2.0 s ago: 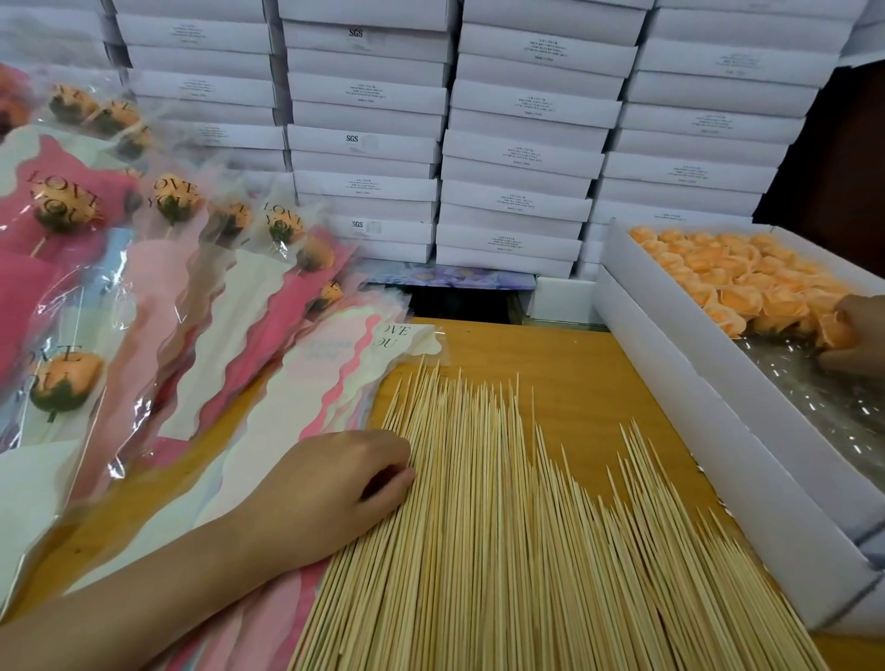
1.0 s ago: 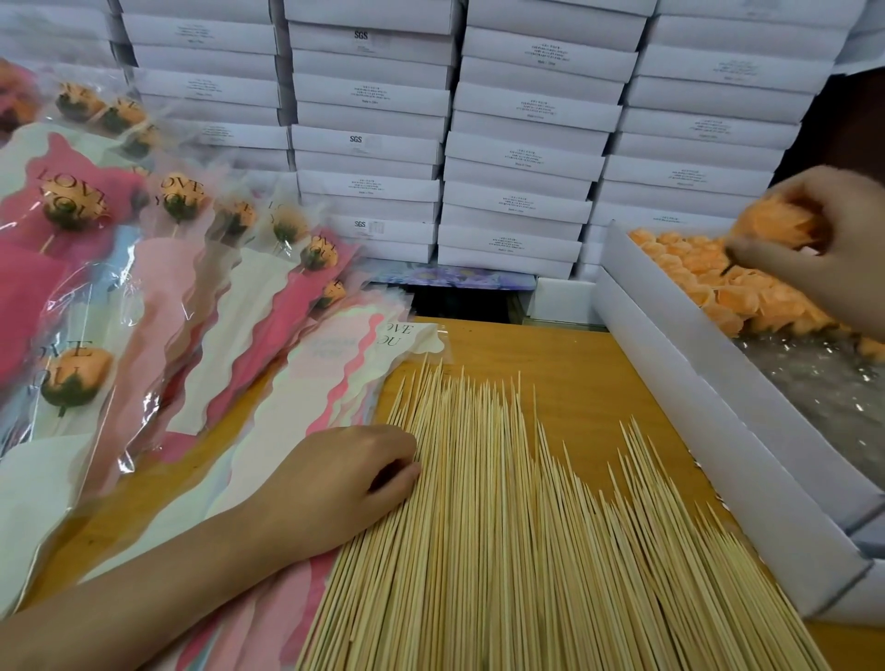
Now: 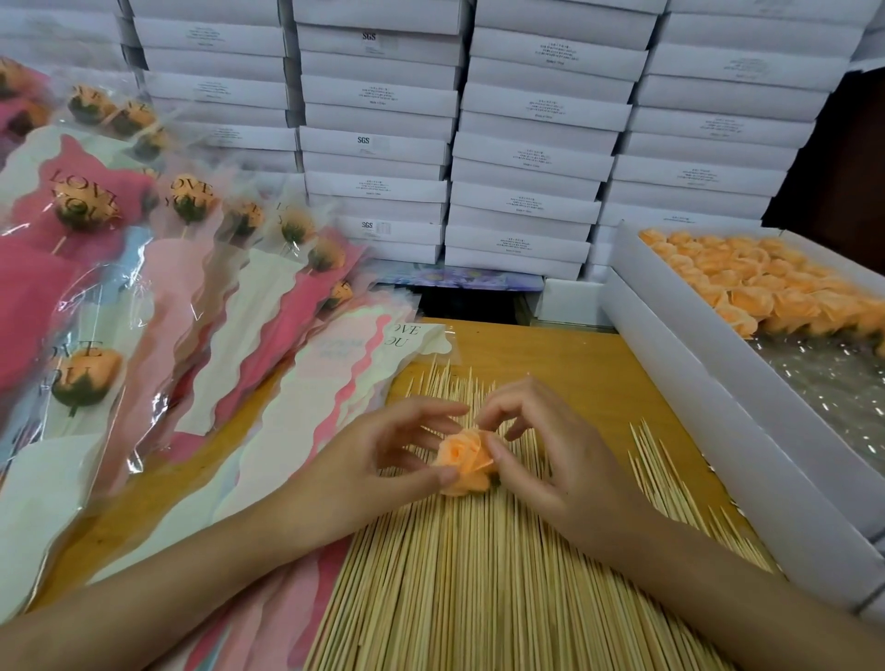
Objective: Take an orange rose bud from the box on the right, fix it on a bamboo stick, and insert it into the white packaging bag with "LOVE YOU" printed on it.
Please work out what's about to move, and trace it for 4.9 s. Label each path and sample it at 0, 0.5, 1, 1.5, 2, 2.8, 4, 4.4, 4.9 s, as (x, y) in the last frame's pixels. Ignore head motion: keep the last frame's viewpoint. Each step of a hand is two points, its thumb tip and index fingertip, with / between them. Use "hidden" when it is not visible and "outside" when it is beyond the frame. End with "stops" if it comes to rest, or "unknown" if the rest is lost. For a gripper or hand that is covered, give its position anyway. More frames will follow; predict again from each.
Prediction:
orange rose bud: (466, 462) (452, 447) (419, 388) (412, 393) (409, 393) (411, 398) (410, 401) stops
bamboo stick: hidden hidden hidden hidden (541, 477) (549, 494) (536, 501) (594, 531) (605, 547)
left hand: (455, 474)/(471, 415) (433, 447)/(447, 420) (398, 395)/(412, 374) (392, 399)/(407, 379) (393, 399)/(411, 371) (395, 400)/(415, 371) (396, 390)/(418, 385) (401, 393)/(422, 386) (400, 394)/(422, 378)
right hand: (486, 440)/(472, 423) (505, 419)/(501, 408) (507, 446)/(494, 411) (501, 444)/(492, 412) (518, 423)/(508, 374) (523, 428)/(515, 343) (496, 437)/(460, 389) (498, 442)/(453, 392) (487, 463)/(432, 430)

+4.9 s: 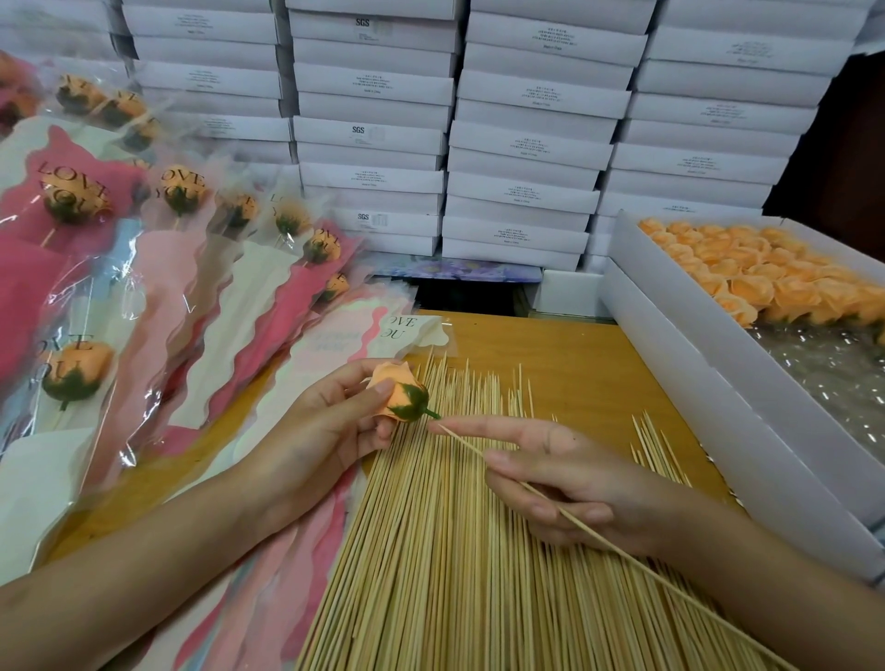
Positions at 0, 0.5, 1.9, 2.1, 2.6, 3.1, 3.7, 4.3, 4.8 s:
orange rose bud: (398, 393) (398, 394) (394, 288) (484, 251) (520, 261) (521, 264) (522, 265) (567, 253) (563, 261)
bamboo stick: (602, 538) (599, 541) (551, 469) (557, 423) (556, 430) (555, 433) (557, 433) (577, 444) (577, 446)
white LOVE YOU packaging bag: (264, 426) (264, 426) (264, 426) (264, 426) (251, 485) (247, 490) (174, 518) (337, 462) (360, 564)
left hand: (395, 386)/(417, 369) (395, 389)/(417, 367) (304, 350)/(318, 318) (326, 385)/(316, 368) (340, 395)/(308, 388) (338, 396)/(301, 400) (280, 375)/(343, 306) (378, 339)/(411, 340) (378, 490)/(436, 404)
right hand: (482, 454)/(426, 421) (480, 457)/(425, 431) (497, 409)/(466, 419) (532, 372)/(500, 375) (537, 376)/(511, 375) (539, 376)/(511, 376) (541, 377)/(514, 377) (567, 363)/(543, 364) (565, 367)/(541, 367)

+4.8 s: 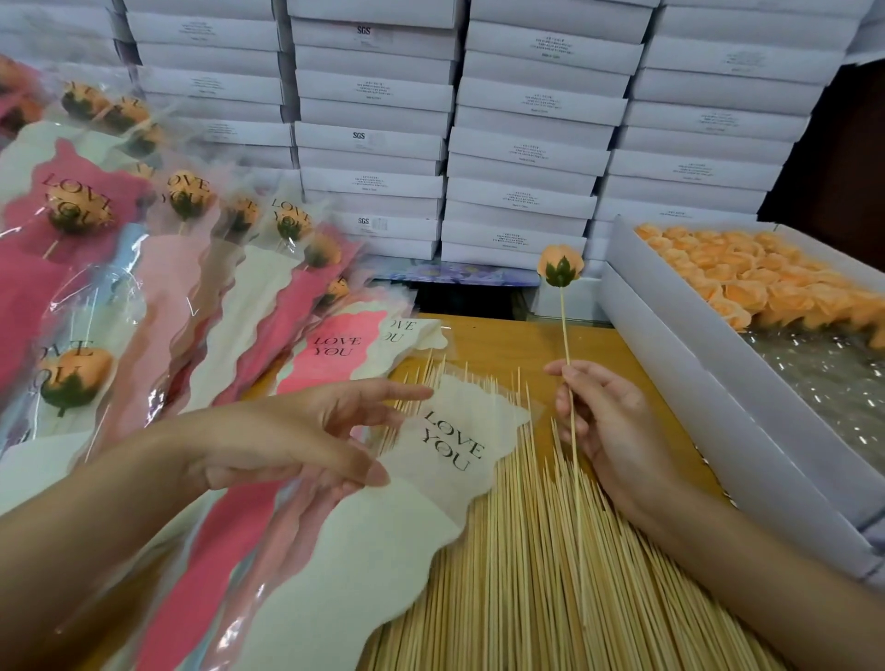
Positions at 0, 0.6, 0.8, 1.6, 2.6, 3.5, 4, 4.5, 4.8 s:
orange rose bud: (560, 266) (562, 261) (560, 262) (601, 253) (841, 179) (778, 230) (590, 256) (537, 296) (552, 294)
bamboo stick: (574, 448) (569, 445) (569, 445) (576, 428) (619, 332) (585, 354) (516, 437) (478, 482) (472, 485)
white LOVE YOU packaging bag: (362, 560) (332, 527) (336, 534) (401, 610) (448, 611) (455, 618) (444, 625) (409, 625) (391, 619)
left hand: (378, 491)/(436, 406) (408, 422)/(402, 436) (406, 443)/(406, 431) (416, 443)/(438, 432) (420, 430)/(415, 423) (425, 433)/(425, 436) (422, 426)/(425, 428) (419, 423)/(425, 425) (419, 413)/(428, 387)
right hand: (563, 370)/(539, 370) (563, 370)/(538, 368) (562, 371)/(537, 369) (584, 352)/(559, 333) (652, 307)/(653, 271) (618, 325)/(610, 297) (539, 366)/(514, 363) (492, 406)/(477, 417) (502, 393)/(489, 400)

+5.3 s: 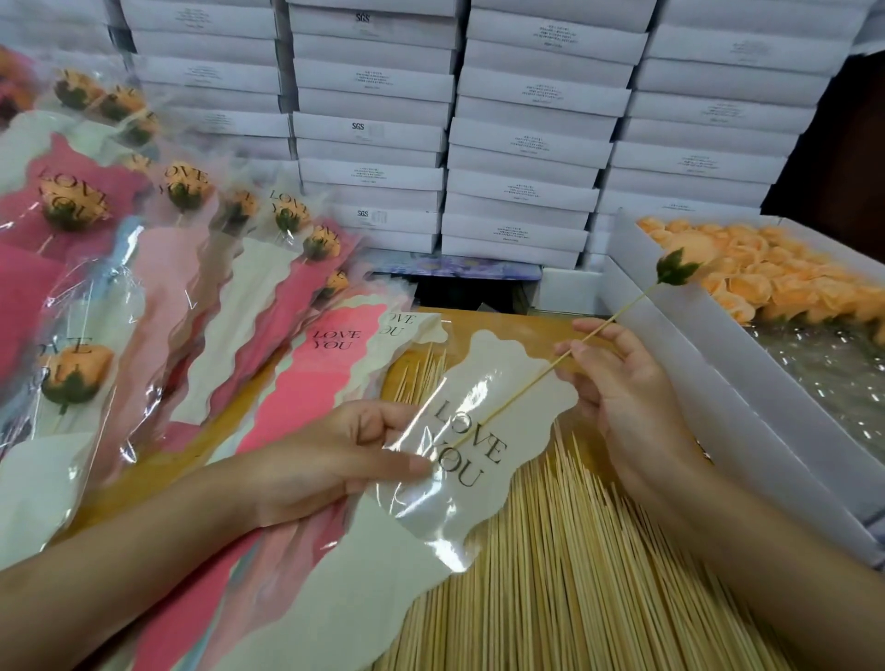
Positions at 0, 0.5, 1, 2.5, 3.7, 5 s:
orange rose bud: (684, 259) (647, 271) (608, 274) (568, 322) (554, 360) (497, 409)
bamboo stick: (514, 398) (506, 415) (486, 422) (442, 465) (426, 477) (373, 514)
white LOVE YOU packaging bag: (384, 553) (393, 574) (390, 578) (380, 574) (362, 567) (348, 566)
left hand: (432, 474)/(460, 455) (440, 499)/(437, 468) (439, 495)/(414, 461) (438, 491)/(457, 456) (430, 491)/(460, 471) (434, 476)/(468, 446)
right hand: (572, 341)/(570, 324) (561, 347)/(587, 300) (573, 343)/(563, 306) (584, 340)/(534, 351) (573, 347)/(560, 337) (526, 378)/(544, 385)

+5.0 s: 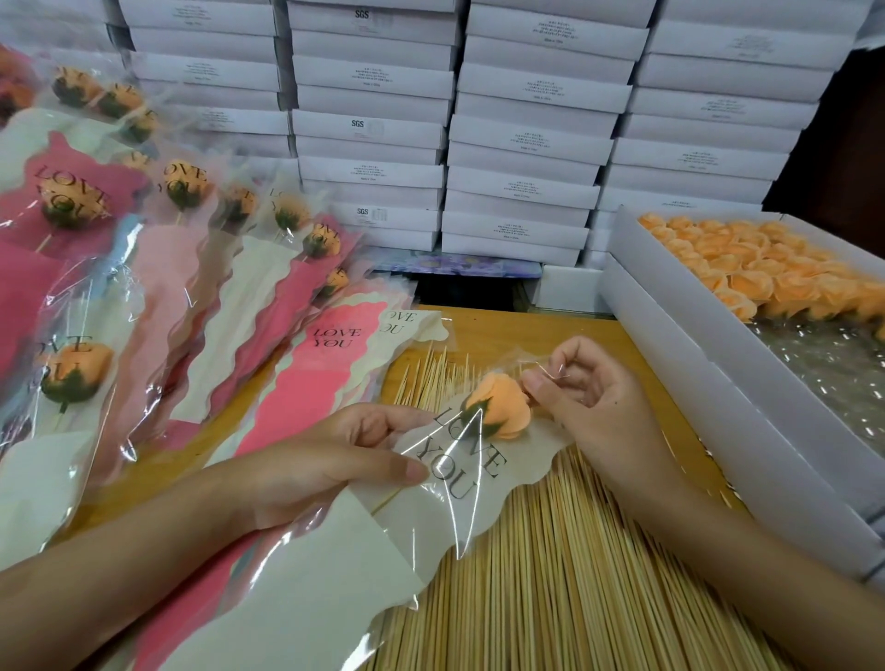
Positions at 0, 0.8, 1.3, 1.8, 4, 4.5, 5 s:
orange rose bud: (498, 407) (492, 411) (495, 411) (490, 419) (483, 388) (468, 401) hidden
bamboo stick: (373, 512) (367, 505) (368, 505) (367, 517) (325, 432) (309, 452) hidden
white LOVE YOU packaging bag: (348, 564) (345, 556) (346, 555) (343, 564) (284, 457) (279, 484) hidden
left hand: (435, 474)/(469, 444) (430, 424)/(465, 431) (431, 430)/(460, 442) (435, 439)/(464, 431) unknown
right hand: (527, 375)/(545, 383) (534, 368)/(548, 383) (521, 388)/(500, 375) (508, 412)/(488, 386) (549, 363)/(553, 390) (548, 374)/(520, 377) unknown

